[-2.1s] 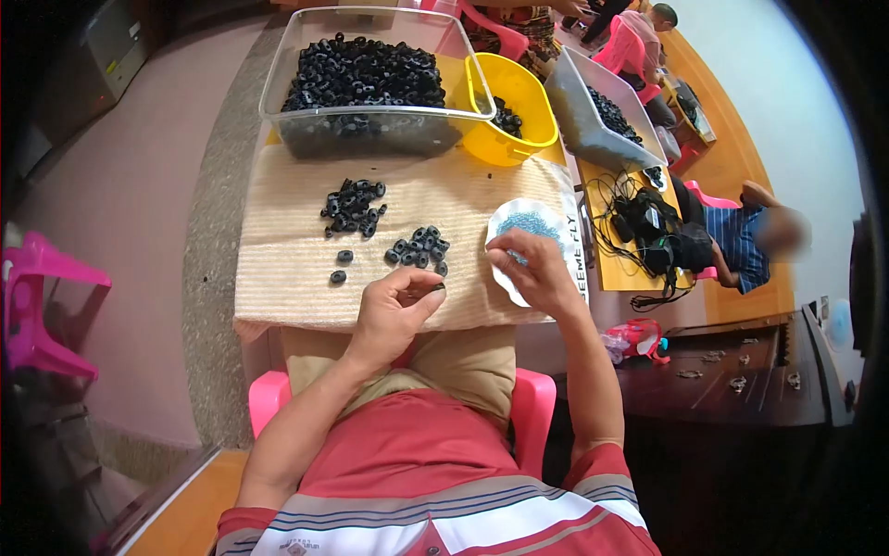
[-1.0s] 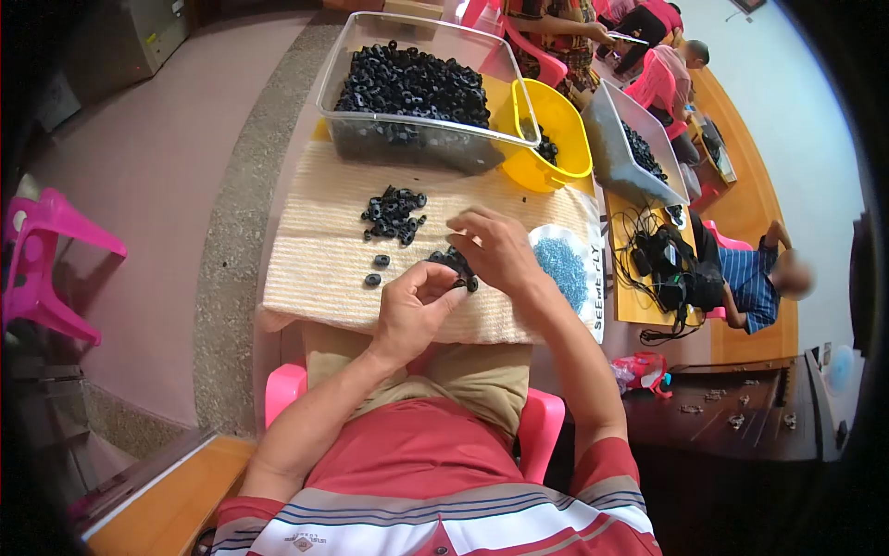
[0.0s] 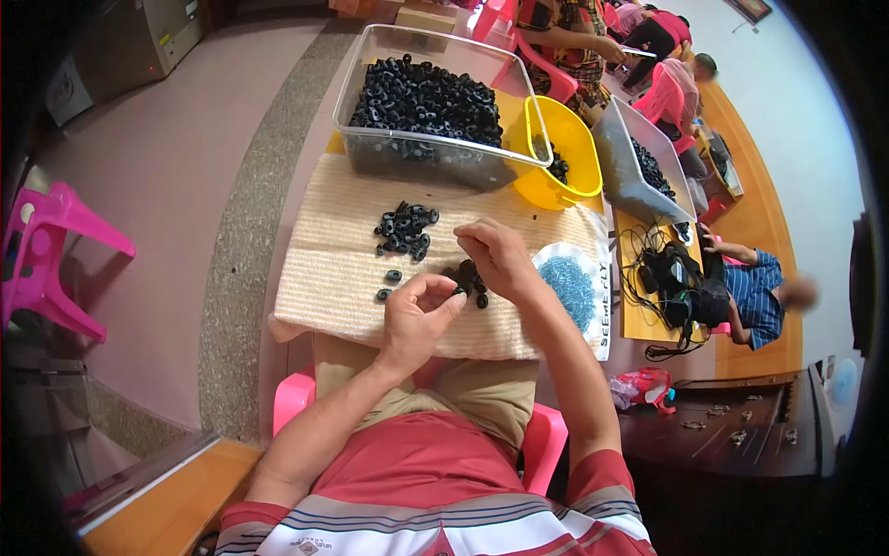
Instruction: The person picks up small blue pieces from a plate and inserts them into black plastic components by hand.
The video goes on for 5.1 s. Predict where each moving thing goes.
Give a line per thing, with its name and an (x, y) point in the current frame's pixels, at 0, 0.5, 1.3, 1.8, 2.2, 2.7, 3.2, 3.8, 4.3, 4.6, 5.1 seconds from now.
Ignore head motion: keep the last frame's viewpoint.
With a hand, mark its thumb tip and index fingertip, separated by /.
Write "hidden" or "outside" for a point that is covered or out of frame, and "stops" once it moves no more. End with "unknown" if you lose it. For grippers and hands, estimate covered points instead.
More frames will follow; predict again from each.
black plastic oval component: (460, 291) (462, 295) (467, 299) (468, 307) (469, 309) (469, 306) (471, 315) (470, 311) (520, 262) (548, 234) (588, 192)
black plastic oval cap: (457, 235) (463, 290) (468, 296) (469, 306) (470, 307) (470, 305) (473, 314) (470, 309) (521, 261) (549, 233) (589, 191)
left hand: (461, 298)/(454, 289) (464, 301)/(459, 292) (468, 306)/(466, 296) (470, 313)/(457, 314) (470, 315)/(456, 312) (470, 311)/(456, 311) (473, 322)/(456, 320) (469, 322)/(455, 310) (473, 320)/(457, 311) (474, 330)/(461, 315) (486, 326)/(476, 322)
right hand: (463, 244)/(459, 235) (469, 296)/(469, 288) (476, 301)/(477, 295) (475, 312)/(476, 305) (476, 313)/(478, 307) (479, 310)/(481, 305) (480, 316)/(478, 311) (480, 316)/(478, 305) (467, 326)/(474, 305) (465, 330)/(469, 314) (573, 201)/(592, 186)

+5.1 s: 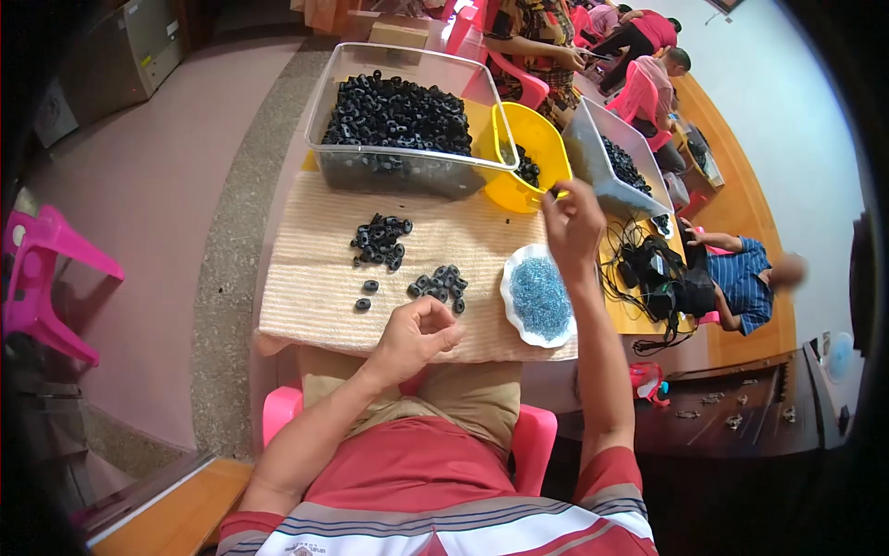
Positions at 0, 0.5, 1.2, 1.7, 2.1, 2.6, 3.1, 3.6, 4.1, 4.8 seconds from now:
black plastic oval component: hidden hidden (422, 257) (430, 291) (442, 298) (447, 305) (451, 310) (452, 313) stops
left hand: (461, 328)/(451, 325) (458, 329)/(449, 331) (426, 292)/(415, 286) (428, 297)/(428, 286) (439, 305)/(440, 297) (443, 311)/(444, 302) (448, 315)/(449, 307) (450, 317)/(451, 309) stops
right hand: (540, 202)/(558, 185) (428, 240)/(426, 216) (424, 269)/(420, 247) (465, 308)/(466, 287) (521, 291)/(527, 269) (525, 297)/(525, 281) (526, 320)/(521, 307) (524, 317)/(522, 307) (530, 310)/(531, 302) (542, 300)/(542, 293)

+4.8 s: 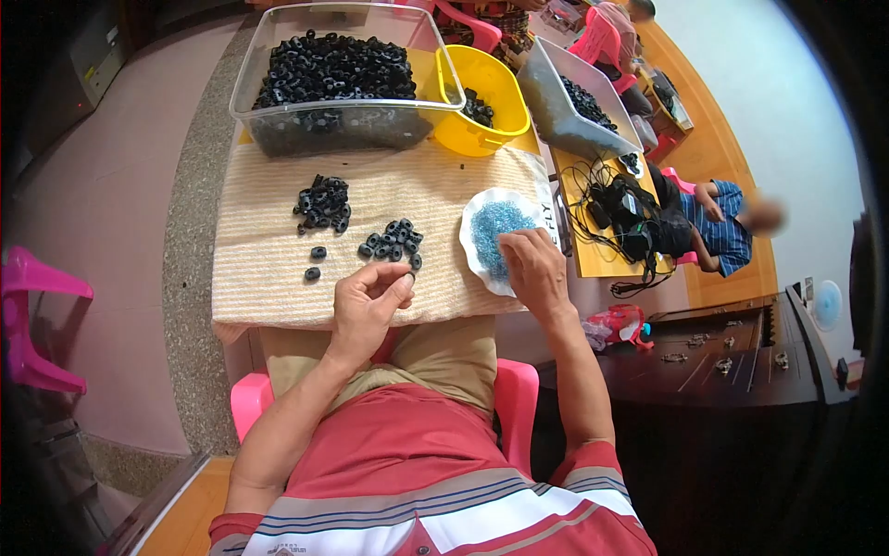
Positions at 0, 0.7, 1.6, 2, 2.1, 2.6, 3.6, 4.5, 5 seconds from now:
black plastic oval component: (411, 275) (422, 286) hidden hidden hidden hidden hidden (521, 258) (483, 288)
small translucent blue piece: hidden (517, 235) (530, 234) (527, 236) (528, 236) hidden hidden (528, 258) hidden
left hand: (408, 279)/(409, 271) (421, 291)/(422, 282) (531, 238)/(525, 244) (531, 242)/(526, 245) (530, 243)/(524, 242) (532, 243)/(526, 237) (530, 234)/(522, 242) (519, 262)/(517, 249) (485, 295)/(486, 282)
right hand: (506, 247)/(505, 239) (520, 237)/(521, 229) (534, 239)/(536, 233) (534, 237)/(525, 241) (535, 236)/(525, 241) (537, 237)/(524, 243) (536, 249)/(541, 241) (533, 264)/(536, 257) (493, 292)/(494, 289)

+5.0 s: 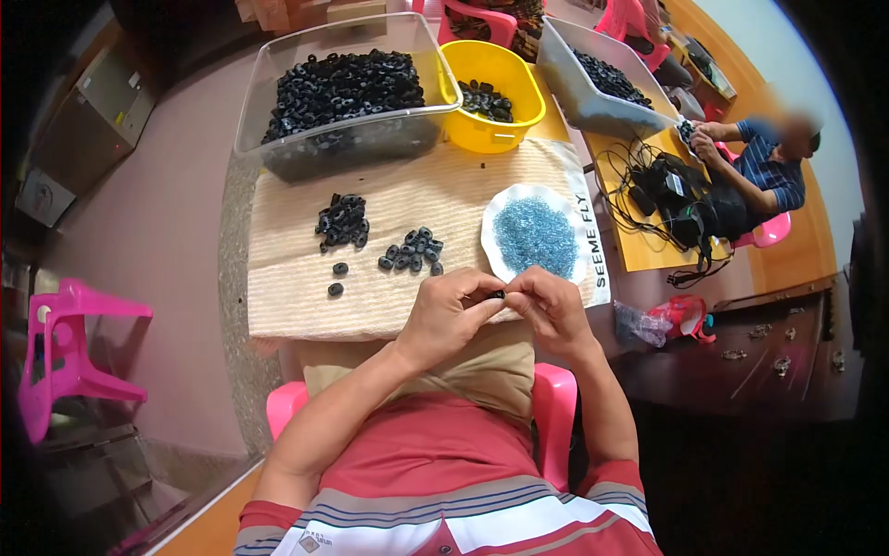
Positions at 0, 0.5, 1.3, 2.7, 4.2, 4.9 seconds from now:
black plastic oval component: (497, 295) (468, 307) (443, 305) (426, 295) (404, 278) (407, 282)
black plastic oval cap: hidden hidden hidden (338, 232) (405, 275) (407, 279)
left hand: (499, 303)/(501, 288) (472, 316)/(470, 303) (444, 313)/(443, 302) (426, 299)/(426, 288) (409, 286)/(406, 275) (410, 288)/(407, 274)
right hand: (509, 299)/(510, 295) (474, 300)/(477, 295) (265, 484)/(238, 465) (349, 230)/(339, 221) (414, 283)/(408, 275) (413, 283)/(407, 274)

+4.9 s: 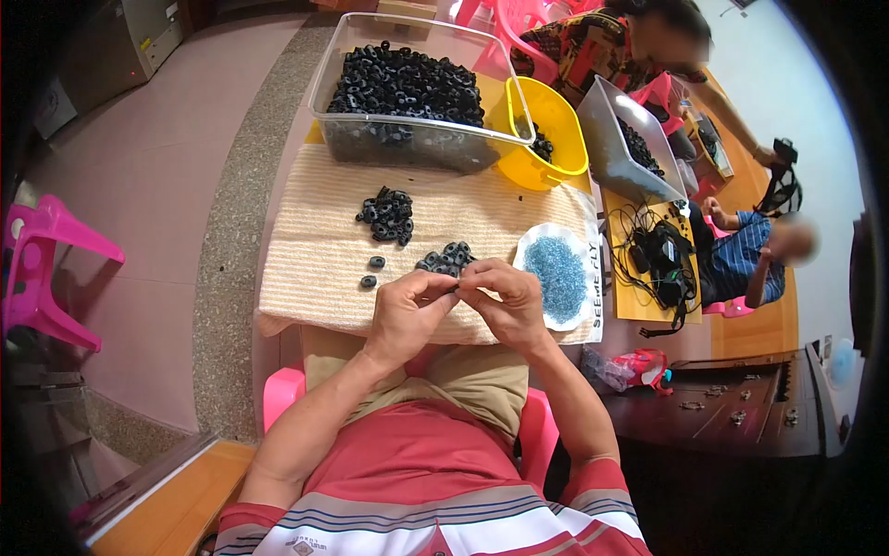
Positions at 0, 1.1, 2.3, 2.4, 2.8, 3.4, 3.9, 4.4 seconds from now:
left hand: (456, 297)/(454, 283) (455, 307)/(446, 302) (459, 306)/(444, 298) (460, 305)/(445, 298) (464, 300)/(453, 296) (467, 306)/(460, 307) stops
right hand: (464, 293)/(463, 284) (463, 301)/(465, 297) (453, 314)/(456, 298) (455, 310)/(460, 297) (471, 295)/(482, 272) (537, 175)/(542, 164) (408, 229)/(407, 211) (411, 244)/(413, 232)

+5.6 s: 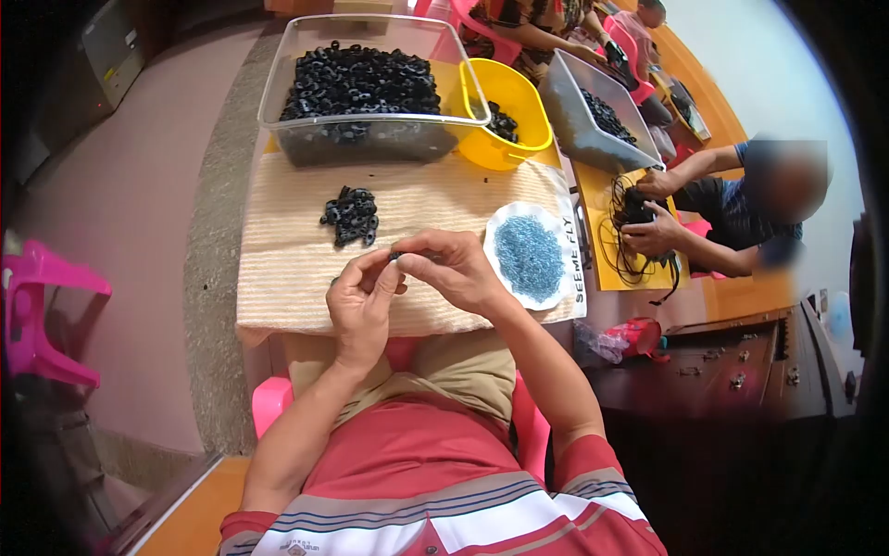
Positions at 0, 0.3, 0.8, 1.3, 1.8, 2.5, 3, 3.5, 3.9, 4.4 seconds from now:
black plastic oval component: (393, 257) (401, 265) (421, 287) (429, 294) (431, 294) (432, 298) stops
small translucent blue piece: hidden hidden hidden hidden hidden hidden (531, 248) (549, 240) (569, 229) (544, 250)
left hand: (394, 267)/(389, 252) (407, 275)/(401, 264) (431, 294)/(429, 282) (436, 302)/(430, 294) (436, 302)/(431, 294) (440, 304)/(435, 297) (441, 306)/(436, 298) (442, 308)/(438, 299) (446, 308)/(443, 297) (445, 308)/(445, 293)
right hand: (402, 263)/(394, 251) (412, 268)/(412, 257) (438, 292)/(432, 278) (508, 272)/(508, 258) (512, 269)/(513, 256) (529, 258)/(530, 251) (535, 248)/(542, 244) (549, 244)/(554, 241) (572, 233)/(576, 228) (547, 252)/(545, 248)

